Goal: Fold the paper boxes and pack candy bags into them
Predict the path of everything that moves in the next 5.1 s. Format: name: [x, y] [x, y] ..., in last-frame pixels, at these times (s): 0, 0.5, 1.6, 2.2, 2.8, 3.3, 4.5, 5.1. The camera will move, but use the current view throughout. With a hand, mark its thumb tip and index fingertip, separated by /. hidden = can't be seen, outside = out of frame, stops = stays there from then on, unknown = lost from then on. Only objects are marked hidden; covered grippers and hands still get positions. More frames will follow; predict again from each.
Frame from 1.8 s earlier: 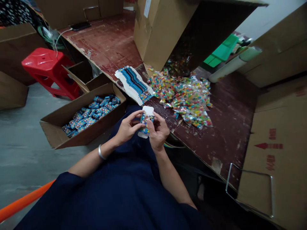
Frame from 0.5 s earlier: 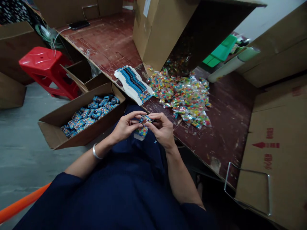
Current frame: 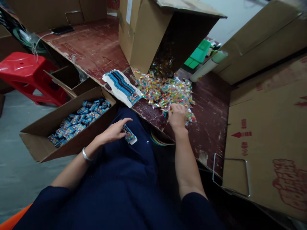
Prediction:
small blue printed paper box: [129, 135] [136, 124] [135, 126] [126, 122] hidden hidden hidden hidden
small blue printed paper box: hidden hidden hidden hidden [133, 101] [127, 120] [133, 129] [132, 127]
small clear candy bag: [170, 111] [146, 118] hidden hidden hidden hidden hidden hidden
left hand: [126, 133]/[132, 123] [135, 129]/[134, 124] [137, 131]/[133, 119] [126, 122]/[127, 114] [122, 113]/[121, 113] [125, 125]/[131, 118] [134, 130]/[133, 122] [134, 126]/[128, 119]
right hand: [169, 110]/[167, 106] [151, 115]/[152, 115] [137, 121]/[140, 121] [133, 118]/[132, 114] [135, 107]/[132, 109] [126, 128]/[129, 113] [137, 120]/[138, 125] [134, 119]/[137, 119]

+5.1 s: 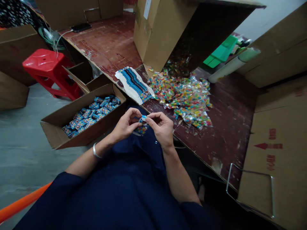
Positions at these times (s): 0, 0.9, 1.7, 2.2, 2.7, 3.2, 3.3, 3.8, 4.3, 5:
small blue printed paper box: [143, 125] [140, 133] [145, 123] [144, 119] [144, 125] [144, 124] [144, 124] [143, 126] [140, 124] [111, 102]
left hand: [145, 125]/[140, 117] [142, 132]/[140, 121] [146, 126]/[147, 123] [144, 122]/[140, 108] [147, 124]/[140, 114] [144, 126]/[143, 113] [144, 126]/[145, 112] [142, 128]/[147, 115] [140, 122]/[141, 115] [116, 106]/[114, 98]
right hand: [147, 117]/[149, 117] [139, 141]/[138, 117] [159, 107]/[161, 108] [146, 119]/[148, 110] [147, 119]/[150, 115] [147, 114]/[149, 116] [147, 113]/[149, 118] [145, 117]/[148, 121] [146, 117]/[142, 116] [144, 102]/[142, 102]

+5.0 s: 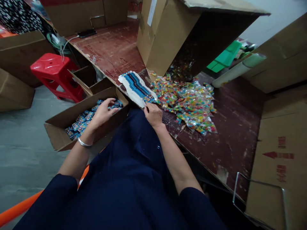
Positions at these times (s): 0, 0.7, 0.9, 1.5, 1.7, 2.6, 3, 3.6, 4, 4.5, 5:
small blue printed paper box: [150, 100] [139, 126] [142, 131] [145, 125] [146, 129] [146, 131] [143, 133] [143, 136] [138, 141] [146, 131] [148, 130]
small clear candy bag: hidden hidden hidden hidden hidden hidden hidden hidden [181, 120] [157, 126] hidden
left hand: [118, 110]/[116, 102] [138, 132]/[145, 123] [144, 139]/[147, 132] [147, 129]/[142, 114] [147, 131]/[146, 118] [145, 133]/[144, 122] [146, 132]/[147, 124] [147, 132]/[143, 125] [133, 140]/[140, 133] [142, 136]/[145, 130] [149, 136]/[147, 120]
right hand: [146, 107]/[144, 107] [139, 131]/[142, 118] [143, 133]/[151, 134] [149, 122]/[152, 116] [150, 123]/[151, 119] [149, 121]/[151, 124] [148, 127]/[149, 129] [148, 129]/[146, 126] [182, 118]/[181, 117] [160, 124]/[159, 125] [155, 123]/[153, 119]

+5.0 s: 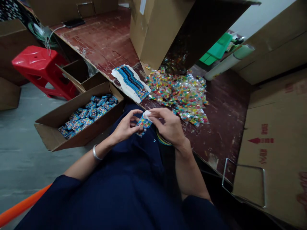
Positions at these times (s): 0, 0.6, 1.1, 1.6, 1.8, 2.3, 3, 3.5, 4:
small blue printed paper box: [144, 123] [144, 125] [143, 123] [141, 126] [145, 127] [141, 136] hidden hidden hidden
small blue printed paper box: hidden hidden hidden hidden hidden hidden [143, 94] [133, 114] [140, 123]
left hand: [146, 129]/[143, 114] [148, 128]/[140, 117] [144, 126]/[139, 114] [145, 126]/[142, 116] [146, 131]/[144, 123] [143, 136]/[145, 129] [120, 112]/[121, 108] [131, 113]/[137, 111] [143, 127]/[144, 124]
right hand: [151, 116]/[149, 112] [147, 119]/[150, 117] [144, 115]/[147, 116] [146, 117]/[146, 120] [148, 117]/[144, 115] [144, 115]/[143, 122] [141, 100]/[140, 101] [133, 131]/[133, 122] [144, 123]/[150, 119]

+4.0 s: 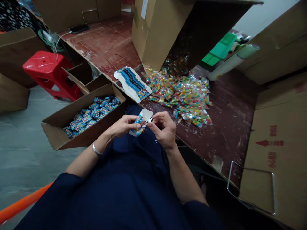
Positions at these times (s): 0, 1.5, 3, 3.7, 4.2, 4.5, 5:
small blue printed paper box: [141, 123] [141, 125] [142, 122] [146, 122] [145, 128] [144, 127] [143, 125]
left hand: [143, 127]/[145, 124] [144, 124]/[138, 115] [140, 126]/[141, 123] [147, 127]/[143, 112] [149, 129]/[143, 120] [148, 127]/[139, 117] [145, 126]/[142, 112]
right hand: [145, 123]/[151, 119] [144, 115]/[148, 116] [172, 111]/[172, 106] [148, 120]/[148, 112] [147, 119]/[147, 121] [145, 118]/[147, 118] [146, 114]/[148, 118]

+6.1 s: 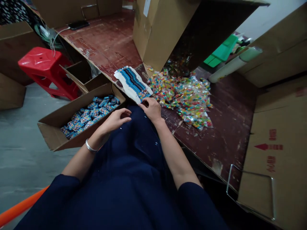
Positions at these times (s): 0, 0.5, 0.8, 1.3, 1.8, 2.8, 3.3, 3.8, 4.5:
small blue printed paper box: hidden hidden [144, 95] [140, 108] [135, 119] [141, 128] [144, 124] [146, 124] [146, 129]
flat blue printed paper box: hidden hidden hidden [141, 109] [148, 114] [139, 142] stops
left hand: [132, 119]/[132, 114] [135, 117]/[132, 116] [134, 113]/[131, 117] [129, 107]/[132, 115] [134, 118]/[137, 116] [140, 131]/[147, 125] [146, 127]/[146, 124] [147, 128]/[144, 114] [144, 128]/[149, 121]
right hand: [140, 103]/[142, 101] [146, 102]/[143, 105] [139, 104]/[142, 98] [144, 113]/[141, 113] [156, 123]/[156, 127] [142, 136]/[146, 119] [146, 129]/[152, 120] [150, 122]/[152, 115] [152, 124]/[149, 123]

